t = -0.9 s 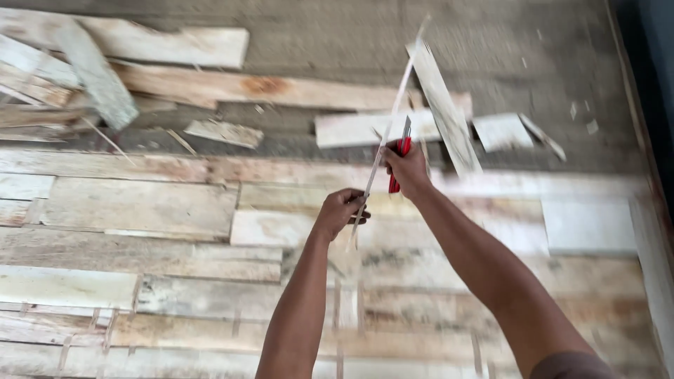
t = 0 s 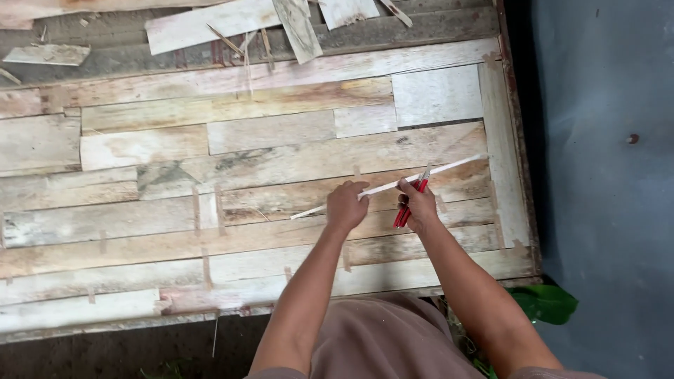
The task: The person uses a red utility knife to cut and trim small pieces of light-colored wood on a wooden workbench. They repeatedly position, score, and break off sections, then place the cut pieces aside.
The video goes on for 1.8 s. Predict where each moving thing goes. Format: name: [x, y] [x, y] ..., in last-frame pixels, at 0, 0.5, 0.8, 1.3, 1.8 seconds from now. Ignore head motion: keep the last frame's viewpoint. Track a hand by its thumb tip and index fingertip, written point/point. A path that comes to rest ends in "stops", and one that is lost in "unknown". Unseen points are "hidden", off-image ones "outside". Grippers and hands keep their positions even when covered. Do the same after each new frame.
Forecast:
red utility knife: [413, 196] [437, 195] [466, 159] [467, 140] [488, 140]
long thin pale wood strip: [390, 185] [418, 177] [456, 141] [448, 125] [460, 120]
left hand: [367, 197]/[369, 186] [408, 180]/[410, 179] [389, 158]/[391, 149] [357, 142]/[360, 139] [401, 139]/[403, 129]
right hand: [399, 181]/[405, 184] [424, 178]/[428, 181] [459, 141]/[461, 144] [457, 126]/[460, 128] [482, 131]/[483, 138]

